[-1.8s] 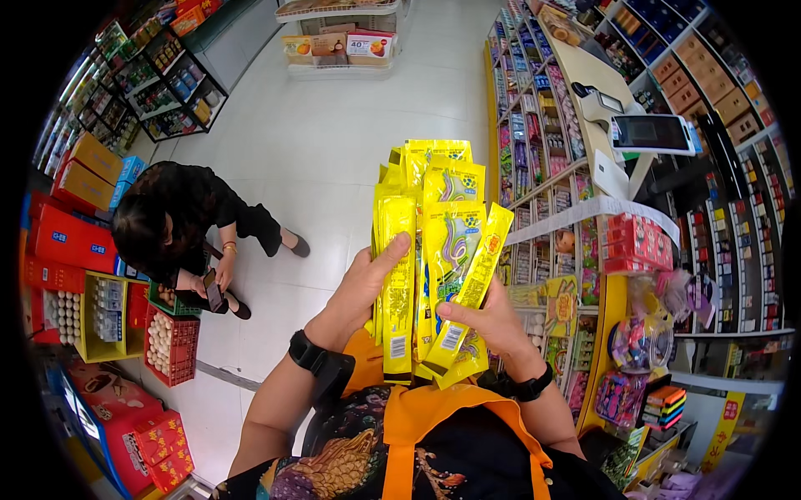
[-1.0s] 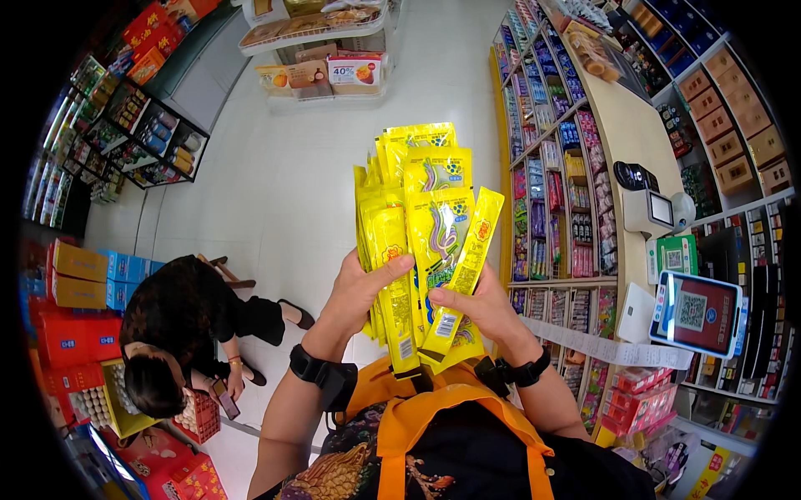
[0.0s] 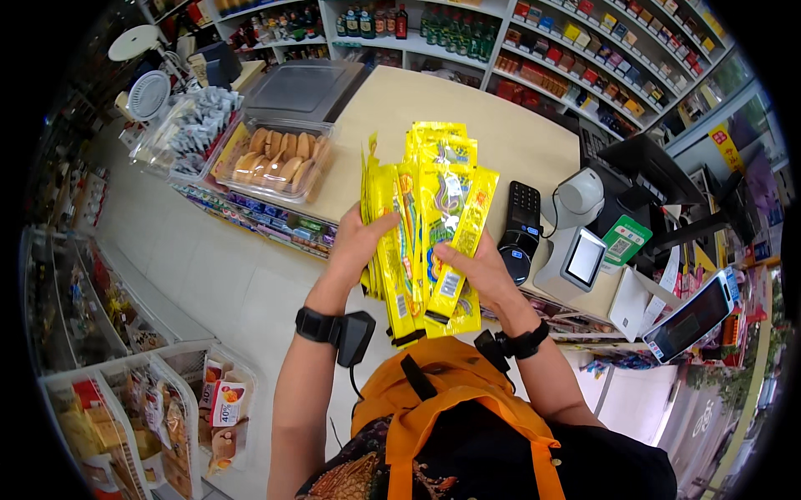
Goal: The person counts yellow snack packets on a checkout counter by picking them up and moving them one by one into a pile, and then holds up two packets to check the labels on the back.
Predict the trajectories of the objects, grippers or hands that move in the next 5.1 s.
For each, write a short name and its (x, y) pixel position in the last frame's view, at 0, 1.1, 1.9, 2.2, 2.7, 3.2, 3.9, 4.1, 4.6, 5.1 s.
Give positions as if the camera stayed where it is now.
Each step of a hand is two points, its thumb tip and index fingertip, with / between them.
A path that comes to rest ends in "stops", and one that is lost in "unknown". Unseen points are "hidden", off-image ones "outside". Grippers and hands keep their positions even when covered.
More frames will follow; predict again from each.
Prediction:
bunch of yellow snack packets: (425, 231) (450, 163) stops
narrow yellow rainbow candy packet: hidden (396, 131) (504, 174) (483, 156) (448, 202) (467, 209) (516, 233) (519, 229) (520, 215) (454, 202)
narrow yellow rainbow candy packet: hidden hidden (438, 164) (456, 168) (449, 179) (464, 183) (469, 191) (464, 198) (436, 202) (439, 198)
black pen: hidden (369, 124) (411, 155) (425, 159) (433, 163) (436, 150) (409, 149) (398, 157) (383, 181) (385, 173)
left hand: (397, 215)/(397, 204) (403, 132)/(411, 139) (440, 155)/(451, 165) (453, 162)/(462, 168) (467, 152)/(463, 171) (472, 144)/(485, 159) (450, 155)/(449, 163) (431, 154)/(434, 161) (409, 177)/(412, 179) (414, 160)/(423, 174)
right hand: (436, 250)/(445, 218) (394, 185)/(410, 176) (506, 223)/(511, 212) (506, 226)/(505, 206) (485, 221)/(472, 212) (458, 235)/(459, 234) (514, 258)/(528, 251) (511, 258)/(525, 250) (509, 279)/(514, 271) (483, 260)/(474, 243)

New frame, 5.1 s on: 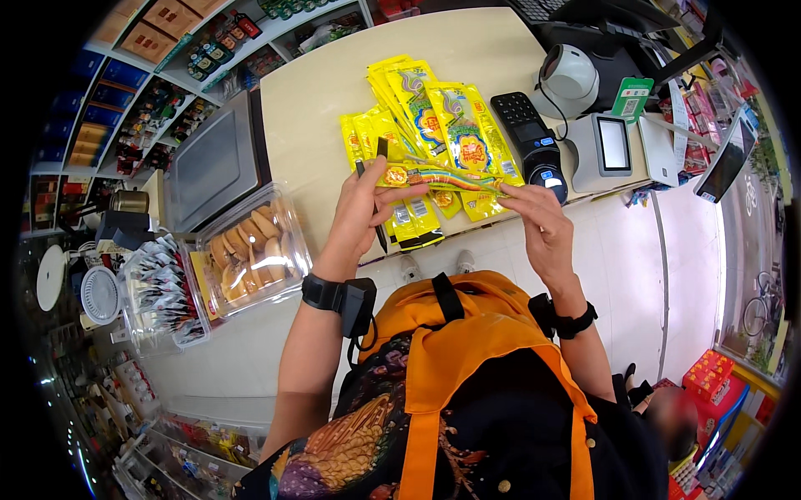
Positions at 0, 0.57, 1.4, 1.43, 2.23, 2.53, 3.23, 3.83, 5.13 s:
narrow yellow rainbow candy packet: (457, 171) (451, 167) (473, 153) (476, 151) (609, 173) (568, 178) (533, 202) (511, 202) (468, 190)
narrow yellow rainbow candy packet: (441, 180) (447, 183) (460, 174) (463, 175) (461, 178) (486, 196) (481, 184) (481, 184) (475, 201)
black pen: (372, 206) (365, 207) (372, 205) (373, 204) (378, 207) (396, 203) (325, 153) (311, 209) (311, 209)
left hand: (382, 157)/(399, 160) (393, 171)/(396, 171) (402, 162)/(407, 157) (406, 163)/(411, 156) (407, 162)/(420, 163) (435, 159)/(446, 165) (363, 183)/(371, 186) (397, 207)/(407, 203) (435, 168)/(447, 155)
right hand: (524, 210)/(506, 202) (530, 213)/(509, 210) (514, 207)/(510, 207) (508, 210)/(502, 213) (642, 177)/(631, 156) (580, 176)/(562, 156) (536, 190)/(530, 190) (519, 199)/(514, 199) (512, 215)/(517, 206)

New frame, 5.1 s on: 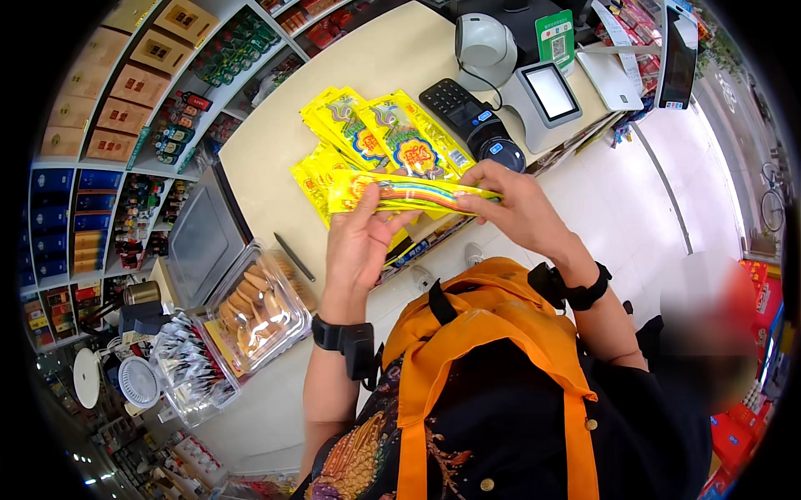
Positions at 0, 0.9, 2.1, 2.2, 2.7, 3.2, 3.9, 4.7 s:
narrow yellow rainbow candy packet: (413, 194) (425, 193) (482, 185) (479, 184) (467, 180) (460, 180) (425, 233) (319, 224)
narrow yellow rainbow candy packet: (413, 204) (410, 201) (477, 170) (474, 170) (454, 165) (443, 170) (401, 234) (307, 239)
left hand: (372, 187)/(384, 169) (377, 171)/(393, 149) (411, 229)/(425, 215) (408, 225)/(420, 212) (395, 221)/(403, 198) (397, 227)/(405, 200) (445, 233)/(457, 232) (322, 212)/(322, 193)
right hand: (464, 202)/(469, 191) (477, 222)/(461, 197) (534, 139)/(524, 147) (541, 136)/(527, 146) (538, 131)/(526, 136) (531, 121)/(521, 124) (432, 152)/(432, 145) (380, 254)/(372, 214)

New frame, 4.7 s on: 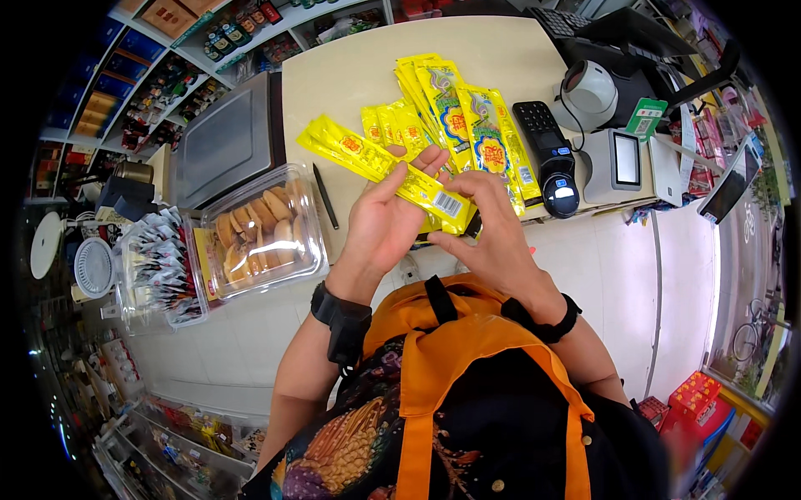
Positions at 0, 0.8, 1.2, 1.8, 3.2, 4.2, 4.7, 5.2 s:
narrow yellow rainbow candy packet: (390, 172) (504, 202) (620, 253) (649, 269) (563, 282) (577, 262) (586, 302) (602, 299)
narrow yellow rainbow candy packet: (386, 181) (494, 207) hidden hidden (553, 284) hidden hidden hidden
left hand: (398, 162)/(405, 145) (507, 213)/(515, 187) (619, 264)/(624, 245) (638, 236)/(638, 244) (526, 215)/(536, 212) (539, 172)/(550, 168) (576, 231)/(577, 221) (592, 242)/(590, 227)
right hand: (440, 230)/(454, 188) (566, 255)/(563, 231) (626, 316)/(641, 298) (657, 324)/(663, 307) (593, 327)/(587, 314) (604, 307)/(610, 287) (604, 343)/(611, 326) (618, 339)/(624, 321)

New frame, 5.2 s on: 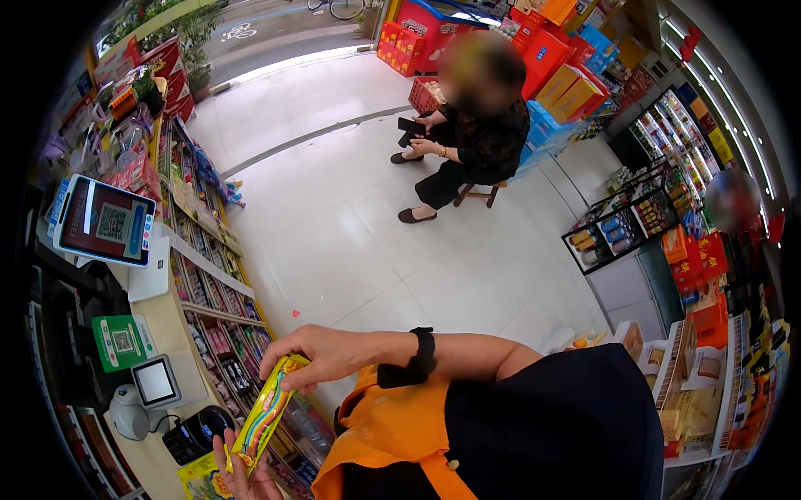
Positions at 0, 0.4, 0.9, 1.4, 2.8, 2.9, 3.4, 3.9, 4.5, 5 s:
narrow yellow rainbow candy packet: (263, 415) (256, 409) (263, 431) (271, 416) (354, 323) (376, 315) (413, 218) (445, 185) (446, 187) (438, 192)
narrow yellow rainbow candy packet: hidden (262, 414) (257, 431) (262, 420) (342, 328) (365, 320) (398, 219) (433, 190) (438, 195) (427, 191)
narrow yellow rainbow candy packet: hidden hidden hidden hidden hidden hidden outside (392, 166) (409, 170) (409, 134)
left hand: (227, 456)/(219, 433) (226, 466)/(213, 445) outside (223, 493)/outside (239, 459)/(225, 463) (234, 469)/(223, 470) outside (375, 179)/(363, 182) (395, 153)/(388, 160) (419, 164)/(418, 171)
right hand: (286, 387)/(268, 380) (278, 370)/(267, 367) (276, 399)/(265, 401) (285, 399)/(273, 401) (370, 306)/(357, 310) (391, 294)/(379, 298) (427, 193)/(417, 194) (432, 159)/(426, 163) (433, 173)/(421, 172) (423, 152)/(416, 159)

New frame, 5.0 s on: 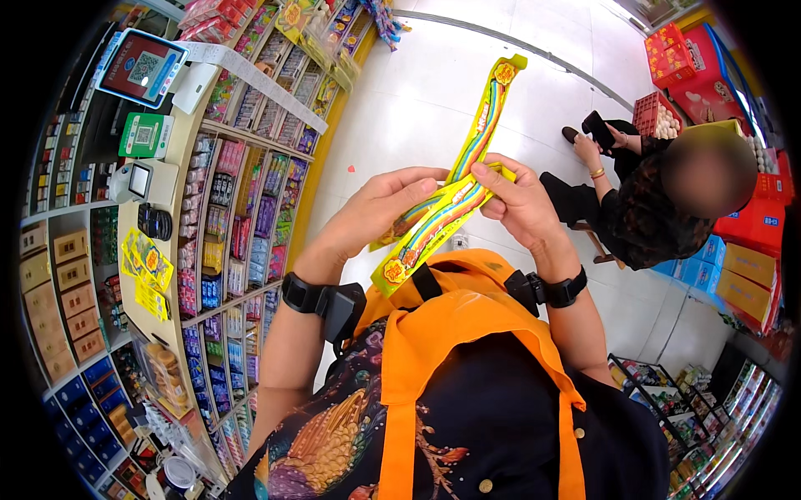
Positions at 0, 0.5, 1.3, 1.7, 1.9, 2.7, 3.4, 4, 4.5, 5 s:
narrow yellow rainbow candy packet: (436, 231) (456, 232) (464, 217) (470, 216) (472, 217) (470, 218) (482, 222) (477, 219) (473, 215) (499, 188)
narrow yellow rainbow candy packet: (419, 217) (432, 216) (444, 193) (451, 193) (454, 193) (450, 202) (447, 214) (431, 238) (437, 228) (466, 188)
narrow yellow rainbow candy packet: (486, 125) (468, 160) (465, 160) (462, 163) (465, 165) (459, 174) (458, 183) (456, 196) (457, 191) (480, 159)
left hand: (435, 179)/(450, 181) (420, 187)/(425, 193) (394, 178)/(399, 177) (383, 180)/(389, 180) (385, 180)/(393, 183) (408, 206)/(411, 196) (406, 223)/(412, 217) (454, 222)/(462, 227) (465, 224)/(466, 221) (483, 195)/(481, 196)
right hand: (478, 165)/(466, 165) (497, 163)/(487, 165) (507, 163)/(500, 167) (514, 162)/(504, 165) (519, 163)/(507, 168) (514, 170)/(505, 166) (525, 165)/(509, 170) (502, 166)/(490, 167) (499, 163)/(489, 160) (492, 179)/(482, 187)

